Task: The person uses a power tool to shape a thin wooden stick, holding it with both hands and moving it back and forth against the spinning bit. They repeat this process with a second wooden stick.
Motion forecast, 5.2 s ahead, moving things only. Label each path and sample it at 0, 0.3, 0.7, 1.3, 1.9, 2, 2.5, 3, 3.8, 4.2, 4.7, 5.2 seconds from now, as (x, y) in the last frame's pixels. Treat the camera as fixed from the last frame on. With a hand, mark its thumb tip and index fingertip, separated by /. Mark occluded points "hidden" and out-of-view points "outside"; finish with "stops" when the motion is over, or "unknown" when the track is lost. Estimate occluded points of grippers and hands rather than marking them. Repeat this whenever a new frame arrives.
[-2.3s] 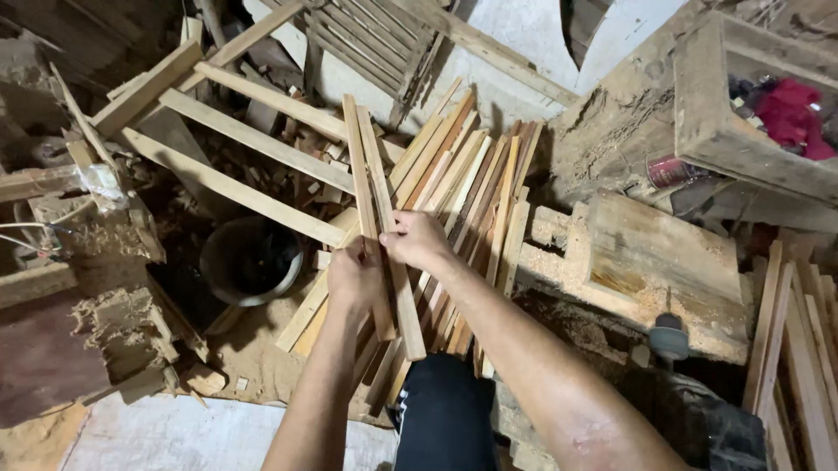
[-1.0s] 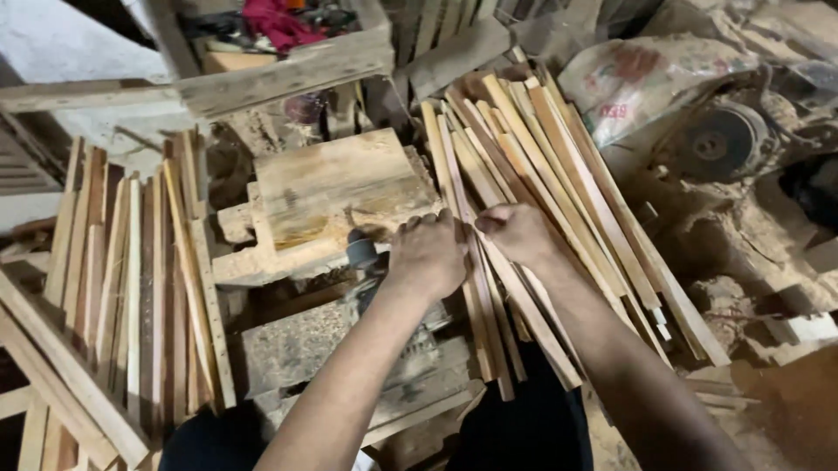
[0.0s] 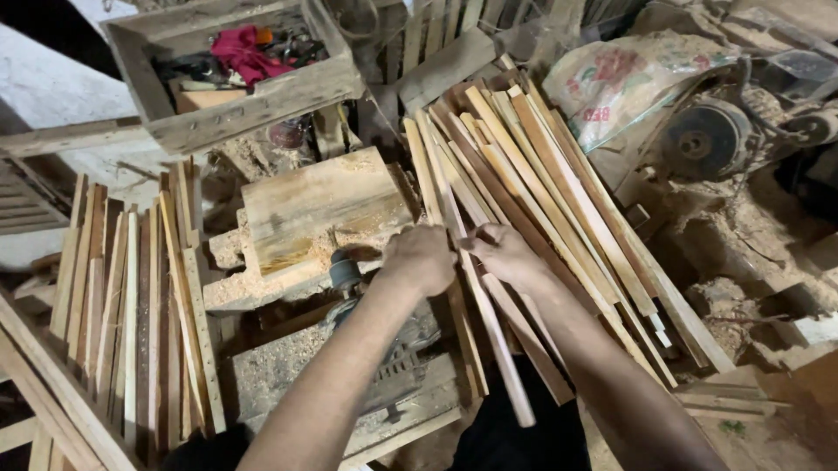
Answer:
thin pale pink wooden stick: (466, 259) (429, 231) (417, 220) (372, 199) (394, 192) (395, 191) (397, 189) (401, 190) (401, 189) (403, 189) stops
left hand: (452, 271)/(437, 269) (387, 235)/(383, 217) (369, 227)/(373, 215) (258, 246)/(259, 238) (306, 239)/(304, 231) (306, 237)/(305, 229) (306, 238)/(304, 230) (311, 236)/(310, 227) stops
right hand: (464, 243)/(467, 243) (451, 250)/(448, 235) (447, 235)/(438, 218) (397, 197)/(388, 186) (353, 215)/(349, 205) (357, 215)/(352, 206) (342, 219)/(341, 205) (348, 220)/(350, 208) (342, 215)/(341, 206) (345, 220)/(347, 206) (341, 219)/(347, 205) (348, 221)/(354, 209)

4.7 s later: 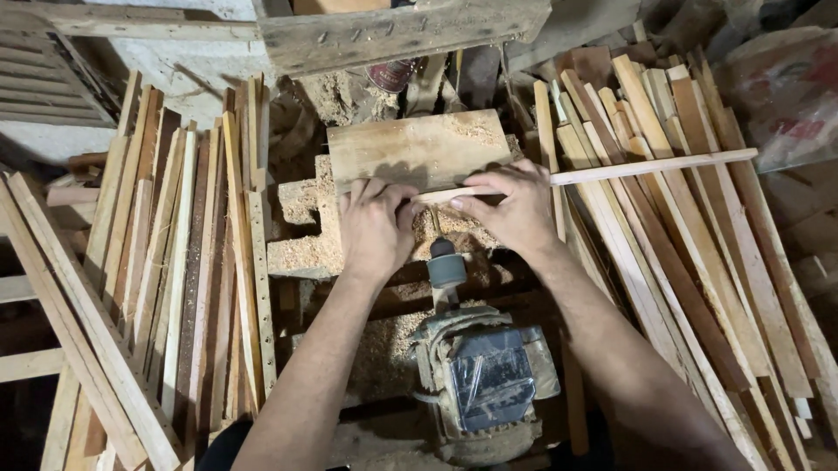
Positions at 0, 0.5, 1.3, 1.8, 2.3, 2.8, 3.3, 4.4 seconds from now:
thin pale pink wooden stick: (546, 181) (550, 182) (549, 184) (544, 181) (540, 185) (539, 184) (528, 185) (517, 187)
left hand: (419, 209)/(414, 198) (416, 210)/(416, 202) (416, 214)/(417, 207) (401, 211)/(405, 202) (407, 215)/(408, 208) (404, 214)/(409, 205) (400, 217)/(400, 210) (396, 216)/(395, 207)

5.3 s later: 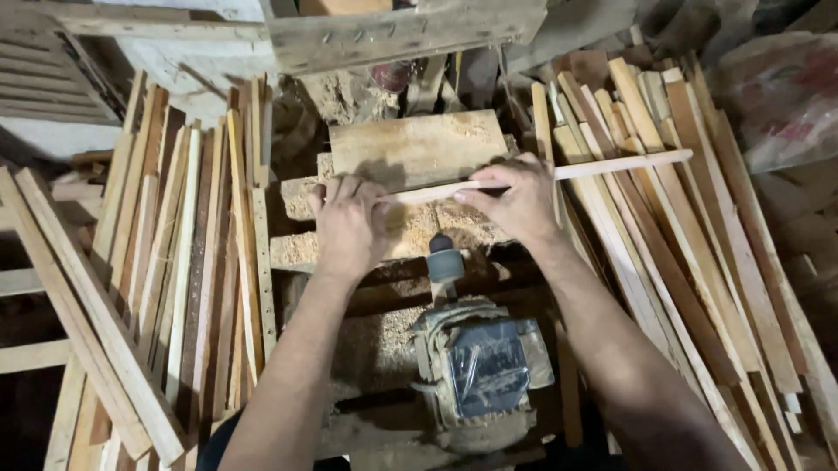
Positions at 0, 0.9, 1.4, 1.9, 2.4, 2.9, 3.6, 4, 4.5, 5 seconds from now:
thin pale pink wooden stick: (501, 182) (508, 186) (499, 186) (498, 189) (480, 188) (481, 193) (463, 192) (462, 195) (449, 191) (443, 195)
left hand: (384, 213)/(381, 201) (399, 215)/(397, 206) (397, 214)/(393, 203) (395, 214)/(394, 205) (399, 213)/(396, 201) (397, 216)/(395, 207) (401, 213)/(396, 202) (398, 215)/(398, 205) (389, 211)/(384, 199) (394, 215)/(390, 204)

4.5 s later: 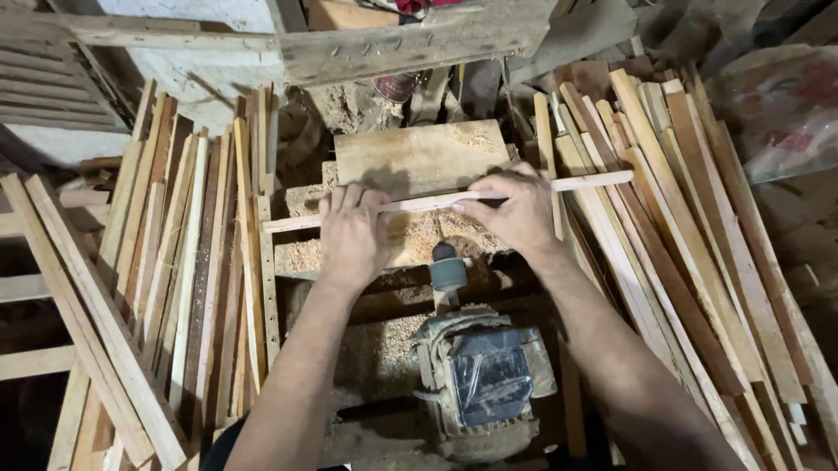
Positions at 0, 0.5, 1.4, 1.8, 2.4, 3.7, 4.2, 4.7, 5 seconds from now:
thin pale pink wooden stick: (449, 200) (443, 205) (427, 203) (426, 208) (413, 206) (390, 208) (389, 213) (383, 209) (371, 213)

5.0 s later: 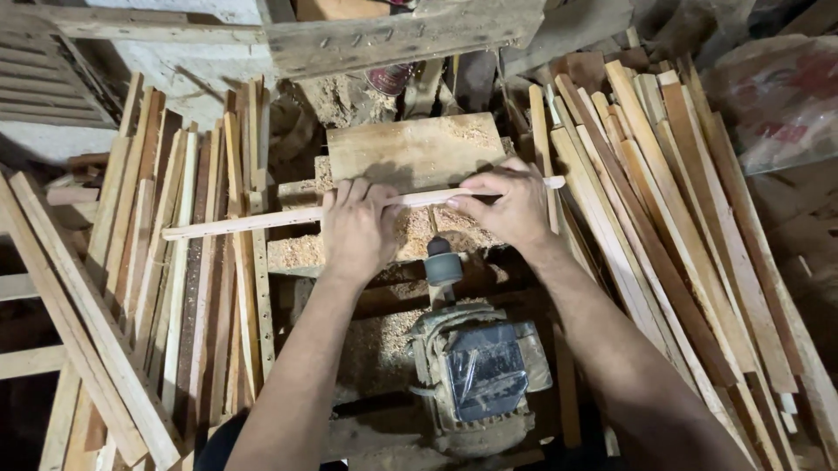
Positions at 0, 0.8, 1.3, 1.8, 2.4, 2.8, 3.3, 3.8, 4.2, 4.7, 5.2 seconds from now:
thin pale pink wooden stick: (368, 207) (365, 209) (348, 211) (345, 215) (325, 217) (324, 219) (313, 213) (306, 220) (304, 220) (291, 219) (288, 225)

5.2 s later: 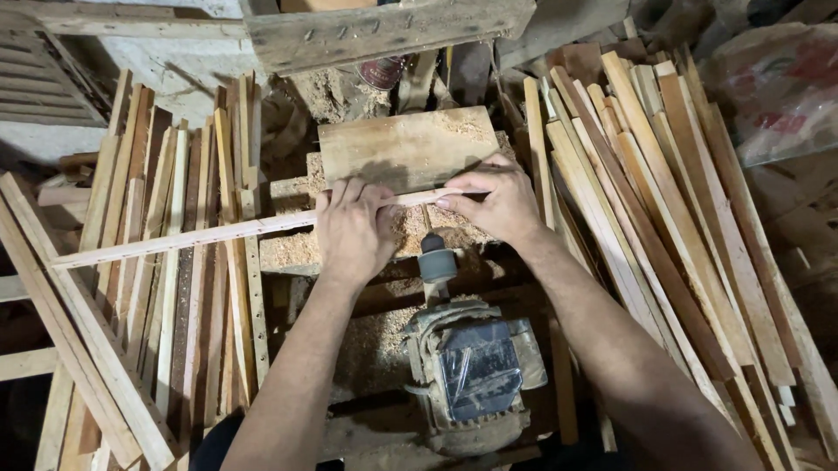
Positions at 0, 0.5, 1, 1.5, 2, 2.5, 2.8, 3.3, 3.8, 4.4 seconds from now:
thin pale pink wooden stick: (279, 225) (280, 222) (260, 223) (258, 228) (237, 230) (233, 234) (224, 239) (215, 237) (217, 236) (264, 253)
left hand: (388, 212)/(385, 203) (387, 213)/(386, 203) (396, 211)/(390, 201) (390, 213)/(390, 205) (398, 210)/(394, 199) (393, 213)/(394, 204) (388, 213)/(387, 202) (395, 211)/(395, 204) (394, 215)/(395, 206) (276, 264)/(269, 250)
right hand: (444, 202)/(450, 188) (441, 201)/(452, 181) (445, 201)/(450, 185) (446, 204)/(451, 192) (449, 199)/(450, 187) (452, 203)/(453, 191) (447, 200)/(445, 189) (442, 203)/(440, 192) (443, 207)/(441, 195) (460, 162)/(463, 150)

